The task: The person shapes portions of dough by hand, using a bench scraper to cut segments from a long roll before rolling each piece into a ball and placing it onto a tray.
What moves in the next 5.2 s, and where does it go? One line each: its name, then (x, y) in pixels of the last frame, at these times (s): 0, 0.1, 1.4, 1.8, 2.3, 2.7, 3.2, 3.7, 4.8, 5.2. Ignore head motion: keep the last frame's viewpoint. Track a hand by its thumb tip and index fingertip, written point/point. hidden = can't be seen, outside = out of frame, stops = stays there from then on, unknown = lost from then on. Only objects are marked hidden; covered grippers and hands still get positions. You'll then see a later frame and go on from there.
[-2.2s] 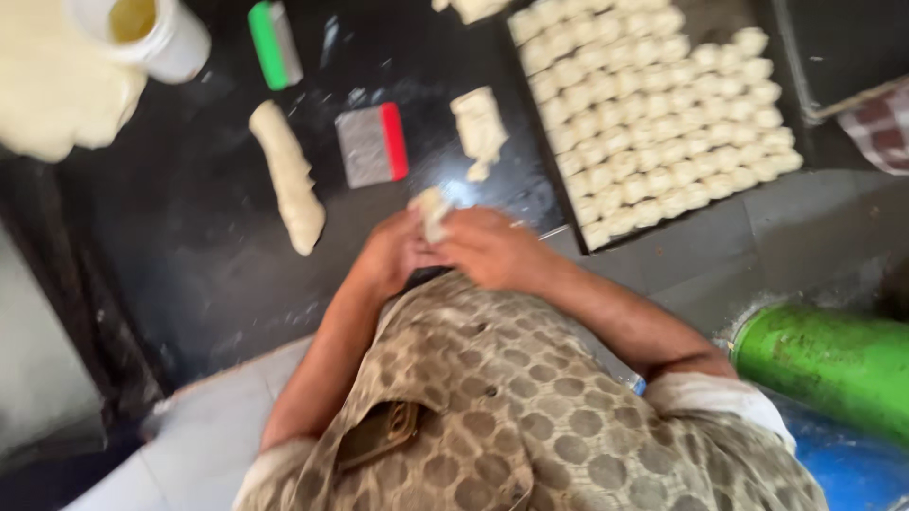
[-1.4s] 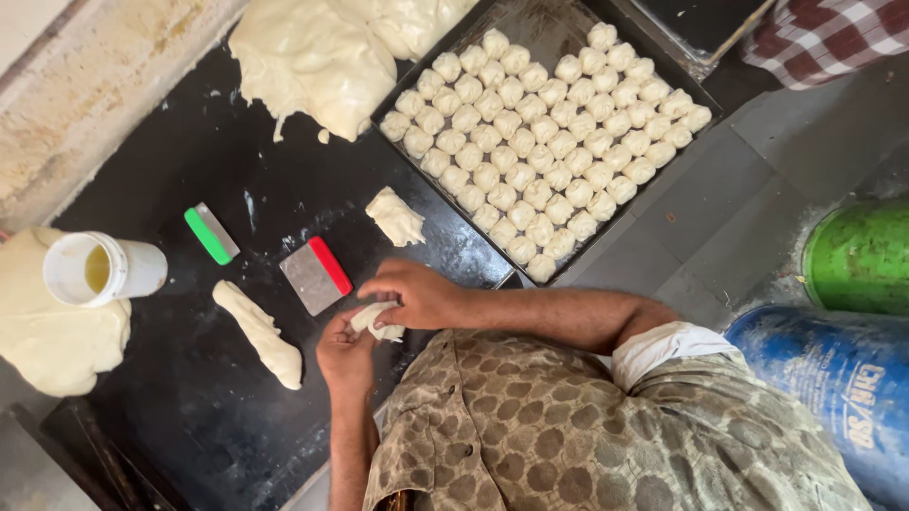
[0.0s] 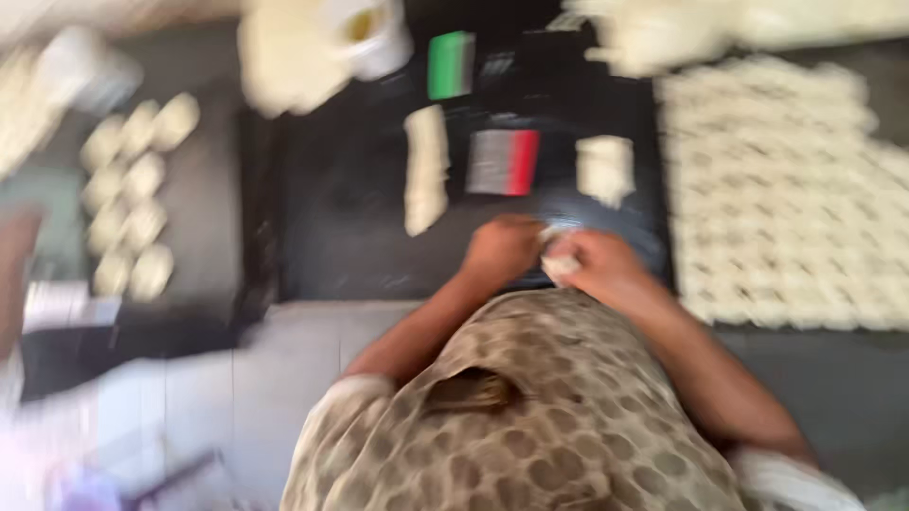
long dough roll: (425, 169) (425, 169) (425, 169) (425, 169) (425, 169) (425, 169) (425, 169) (473, 167) (499, 193) (596, 275)
dough portion: (558, 258) (578, 315) (536, 239) (509, 233) (776, 125) outside hidden hidden hidden hidden
tiny dough scrap: hidden hidden hidden hidden (532, 209) (532, 209) (532, 209) (603, 229) (819, 268) (819, 268)
left hand: (543, 239)/(538, 235) (535, 216)/(529, 225) (533, 232)/(543, 218) (492, 228)/(497, 220) (476, 251)/(477, 244) (549, 228)/(552, 220) (539, 232)/(538, 224) (475, 218)/(440, 209) (484, 231)/(483, 223) (532, 279)/(552, 256)
right hand: (563, 276)/(555, 266) (587, 324)/(574, 307) (544, 257)/(533, 248) (509, 247)/(505, 226) (780, 135)/(803, 121) outside (742, 161)/(748, 152) (590, 227)/(588, 210) (525, 191)/(541, 167) (658, 261)/(671, 247)

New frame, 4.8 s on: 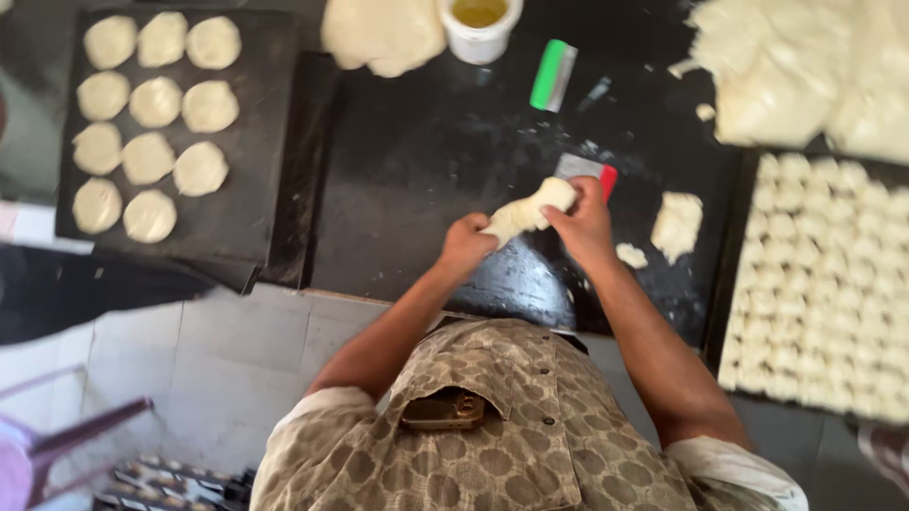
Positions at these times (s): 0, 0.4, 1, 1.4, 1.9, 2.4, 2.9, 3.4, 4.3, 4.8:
red-handled bench scraper: (587, 172) (587, 172) (587, 172) (587, 172) (587, 172) (705, 229) (646, 318) (695, 320) (679, 272) (576, 186)
long dough roll: (525, 213) (621, 313) (654, 316) (698, 323) (693, 345) (733, 348) (733, 348) (733, 348) hidden hidden
dough portion: hidden hidden hidden hidden hidden hidden (765, 363) (765, 363) (550, 288) (472, 313)
tiny dough scrap: (631, 255) (631, 255) (631, 255) (631, 255) (631, 255) (631, 255) (631, 255) (631, 255) (651, 257) (663, 257)
left hand: (497, 242)/(495, 233) (545, 300)/(567, 278) (567, 304)/(571, 286) (575, 305)/(585, 290) (533, 301)/(542, 290) (517, 300)/(518, 287) (550, 295)/(549, 284) (556, 289)/(556, 278) (530, 273)/(513, 252) (521, 252)/(513, 250)
right hand: (547, 208)/(567, 184) (676, 296)/(690, 284) (650, 326)/(638, 301) (640, 334)/(626, 310) (587, 342)/(571, 319) (681, 220)/(752, 216) (649, 306)/(668, 276) (694, 308)/(717, 284) (694, 251)/(720, 233) (658, 273)/(656, 258)

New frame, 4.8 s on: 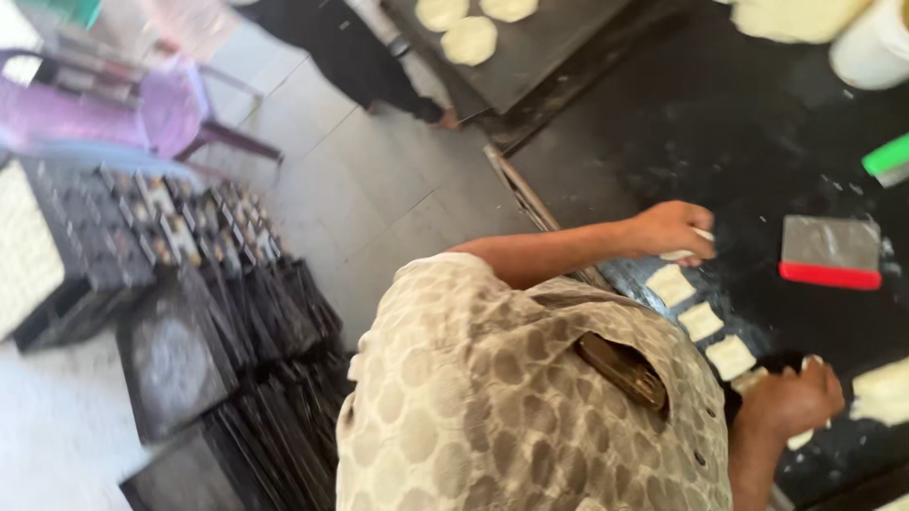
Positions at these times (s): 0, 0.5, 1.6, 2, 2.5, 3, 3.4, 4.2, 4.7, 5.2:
dough portion: (689, 244) (656, 258) outside outside outside outside outside hidden hidden hidden
dough portion: (670, 285) (670, 285) (670, 285) (670, 285) (670, 285) (670, 285) (670, 285) (597, 247) (655, 290) (637, 287)
tiny dough scrap: (812, 365) (744, 320) hidden hidden hidden hidden hidden hidden hidden hidden
left hand: (704, 254)/(693, 249) (671, 265)/(663, 242) (752, 364)/(768, 353) (760, 353)/(778, 349) (775, 368)/(814, 346) (788, 355)/(819, 347) (777, 325)/(797, 320) (671, 276)/(671, 254) (729, 317)/(728, 297) (719, 309)/(720, 292)
right hand: (790, 374)/(801, 361) (755, 332)/(769, 327) (778, 382)/(797, 377) (777, 390)/(795, 382) (790, 373)/(805, 367) (846, 388)/(883, 396) outside outside (879, 408)/(892, 405) (851, 382)/(865, 382)

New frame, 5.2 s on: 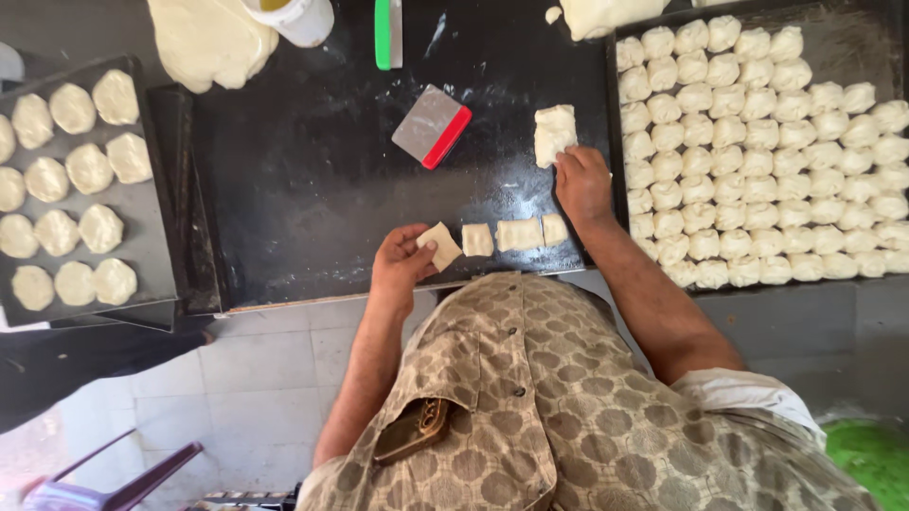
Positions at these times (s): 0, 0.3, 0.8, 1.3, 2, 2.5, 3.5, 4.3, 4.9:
dough portion: (439, 246) (459, 237) (472, 217) (479, 223) (502, 213) (554, 200) (501, 216) (564, 156) (579, 166)
left hand: (433, 243)/(427, 228) (451, 239)/(446, 225) (466, 234)/(462, 216) (481, 232)/(479, 210) (491, 247)/(469, 205) (467, 219)/(469, 205) (482, 225)/(489, 211) (470, 254)/(466, 246) (461, 238)/(461, 225)
right hand: (557, 163)/(559, 157) (556, 166)/(553, 164) (501, 224)/(495, 206) (486, 241)/(484, 228) (496, 222)/(492, 208) (545, 195)/(527, 204) (468, 251)/(455, 224) (557, 173)/(561, 153) (559, 170)/(565, 161)

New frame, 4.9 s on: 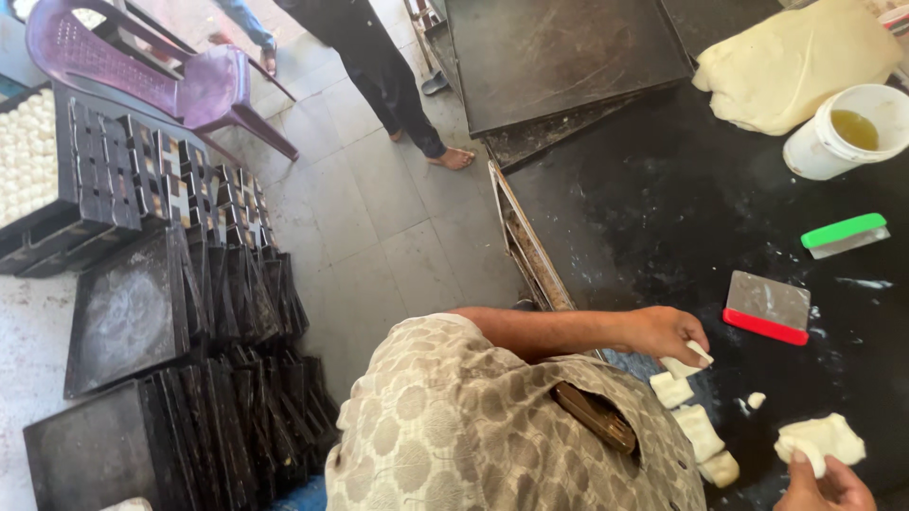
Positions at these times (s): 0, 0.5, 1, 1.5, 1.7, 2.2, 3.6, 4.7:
small ragged dough slab: (827, 437) (827, 437) (827, 437) (827, 437) (827, 437) (868, 444) (862, 418) (862, 418)
dough portion: (802, 454) outside hidden hidden hidden hidden hidden hidden
dough portion: (686, 361) (700, 351) (723, 372) (719, 362) (725, 364) (688, 354) (704, 359) (770, 412)
left hand: (704, 366)/(704, 356) (704, 355)/(720, 346) (735, 379)/(740, 371) (726, 370)/(732, 360) (734, 373)/(738, 364) (707, 359)/(707, 350) (710, 368)/(717, 356) (756, 398)/(775, 395)
right hand: (807, 443)/(817, 445) outside unknown

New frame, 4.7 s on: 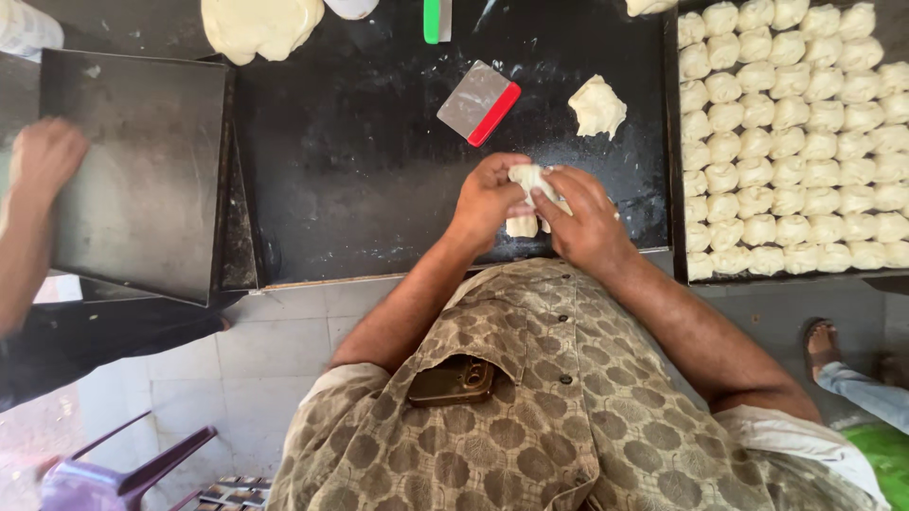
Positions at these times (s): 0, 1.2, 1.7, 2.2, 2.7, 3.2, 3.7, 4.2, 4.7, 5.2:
dough portion: (533, 183) (543, 182) (822, 88) outside hidden hidden hidden hidden hidden hidden
dough portion: (521, 224) (521, 224) (513, 205) (503, 182) (525, 168) (485, 211) (501, 213) (514, 211) (535, 201) (546, 187)
left hand: (521, 184)/(527, 165) (515, 196)/(531, 186) (510, 220)/(495, 195) (496, 185)/(485, 176) (520, 171)/(510, 155) (472, 211)/(469, 196) (490, 213)/(482, 200) (482, 215)/(482, 199) (496, 209)/(504, 184) (546, 199)/(534, 153)
right hand: (542, 207)/(534, 189) (549, 196)/(552, 164) (813, 103)/(851, 80) outside (704, 89)/(700, 93) (585, 122)/(584, 113) (548, 137)/(547, 132) (525, 213)/(522, 191) (557, 228)/(554, 205) (551, 184)/(540, 181)

